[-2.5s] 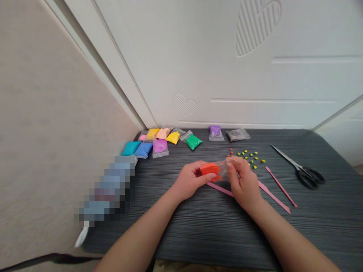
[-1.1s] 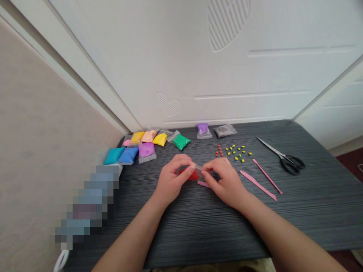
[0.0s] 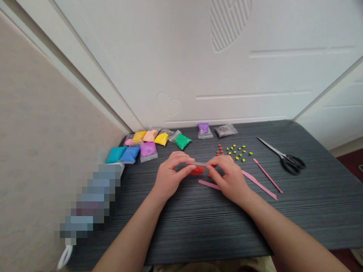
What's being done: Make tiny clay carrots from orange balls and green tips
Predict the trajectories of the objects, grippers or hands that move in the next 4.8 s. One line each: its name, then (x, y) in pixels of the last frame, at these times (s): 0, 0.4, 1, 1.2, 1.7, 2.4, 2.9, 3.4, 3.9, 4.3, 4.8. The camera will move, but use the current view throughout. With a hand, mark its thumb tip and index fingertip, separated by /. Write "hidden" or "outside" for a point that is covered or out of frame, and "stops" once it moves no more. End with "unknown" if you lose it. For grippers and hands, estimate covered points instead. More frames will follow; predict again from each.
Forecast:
bag of orange clay: (197, 169) (198, 171) (199, 171) (197, 172) (200, 172) (198, 168) (202, 166) (202, 166) (173, 149) (166, 149) (165, 150)
small orange clay ball: hidden hidden hidden hidden hidden (210, 176) (210, 176) (210, 176) (210, 176) (209, 174) (221, 166)
left hand: (194, 168)/(194, 162) (195, 168)/(196, 168) (197, 171)/(200, 170) (197, 172)/(199, 171) (196, 171)/(198, 169) (191, 167)/(194, 165) (199, 171)/(201, 163) (199, 170)/(202, 170) (169, 148)/(174, 149) (165, 149)/(157, 141) (179, 155)/(178, 145)
right hand: (209, 169)/(207, 170) (208, 170)/(205, 169) (207, 173)/(204, 172) (206, 173)/(202, 166) (208, 172)/(205, 169) (210, 168)/(207, 166) (214, 160)/(211, 162) (206, 170)/(202, 168) (215, 167)/(210, 164) (210, 177)/(210, 177) (211, 169)/(215, 168)

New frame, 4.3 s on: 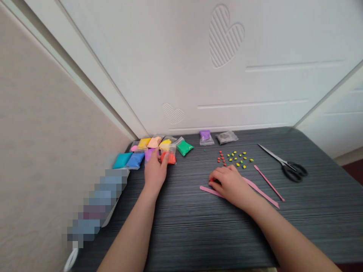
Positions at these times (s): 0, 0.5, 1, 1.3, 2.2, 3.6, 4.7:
small orange clay ball: (210, 180) (221, 172) (222, 166) (219, 170) (211, 180) hidden hidden
left hand: (169, 155)/(162, 147) (181, 161)/(181, 151) (185, 163)/(187, 158) (186, 163)/(188, 158) (189, 165)/(191, 162) (199, 168)/(198, 167) (196, 168)/(195, 160)
right hand: (211, 183)/(211, 183) (212, 175)/(216, 174) (221, 170)/(220, 168) (228, 167)/(224, 171) (211, 183)/(210, 178) (228, 163)/(222, 160) (225, 164)/(220, 163)

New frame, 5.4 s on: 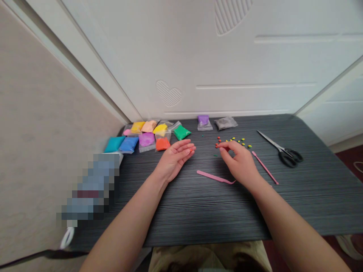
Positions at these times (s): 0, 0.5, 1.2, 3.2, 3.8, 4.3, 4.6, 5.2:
right hand: (223, 150)/(218, 148) (222, 150)/(217, 148) (222, 151)/(217, 149) (158, 157)/(158, 121) (162, 152)/(156, 99) unknown

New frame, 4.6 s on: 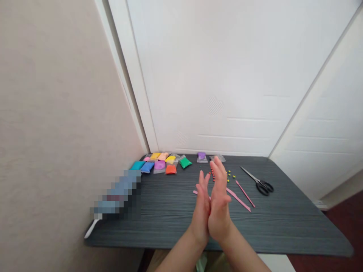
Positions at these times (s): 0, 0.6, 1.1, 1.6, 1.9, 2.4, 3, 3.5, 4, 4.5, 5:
small orange clay ball: hidden (211, 210) (209, 211) (209, 212) (209, 215) (208, 214) (204, 214) (204, 218) (204, 221) (198, 216) (195, 212)
left hand: (197, 184)/(202, 172) (197, 192)/(207, 176) (196, 195)/(205, 178) (200, 200)/(207, 180) unknown
right hand: (231, 197)/(214, 162) (245, 186)/(224, 158) (249, 188)/(225, 158) (249, 186)/(226, 157) (254, 188)/(228, 156) (245, 183)/(225, 158) (236, 185)/(221, 162) (244, 196)/(223, 167) (250, 198)/(226, 168) (225, 185)/(211, 166) (230, 191)/(220, 185)

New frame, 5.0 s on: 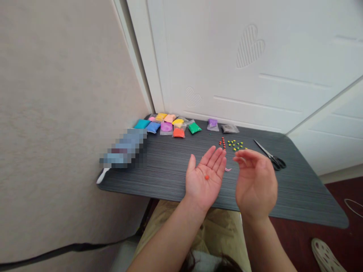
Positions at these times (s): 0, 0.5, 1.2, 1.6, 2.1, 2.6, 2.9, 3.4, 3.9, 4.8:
small orange clay ball: (207, 178) (209, 181) (205, 182) (205, 182) (215, 162) (222, 149) (225, 144) (215, 148) (214, 147) (207, 145)
left hand: (196, 156)/(214, 148) (196, 157)/(212, 149) (192, 154)/(210, 145) (192, 154)/(210, 145) (194, 156)/(211, 150) (208, 140)/(206, 142) (211, 144)/(213, 145) (210, 150)/(217, 145) (215, 148)/(216, 147) (206, 145)/(206, 145)
right hand: (261, 163)/(247, 155) (250, 150)/(226, 147) (212, 213)/(207, 184) (210, 211)/(206, 183) (210, 204)/(204, 180) (238, 161)/(234, 154) (226, 148)/(224, 144) (221, 150)/(219, 148) stops

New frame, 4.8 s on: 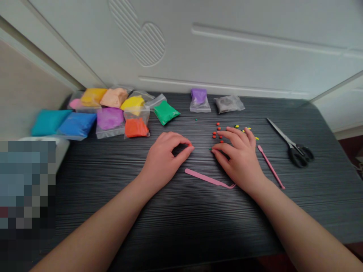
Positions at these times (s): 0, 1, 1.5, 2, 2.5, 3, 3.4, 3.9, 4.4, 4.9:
right hand: (217, 151)/(214, 150) (215, 165)/(210, 154) (213, 167)/(210, 151) (223, 162)/(216, 151) (215, 153)/(213, 154) (216, 153)/(213, 154) (216, 157)/(214, 158) (216, 156)/(214, 157) (214, 157)/(213, 159) (217, 161)/(215, 160)

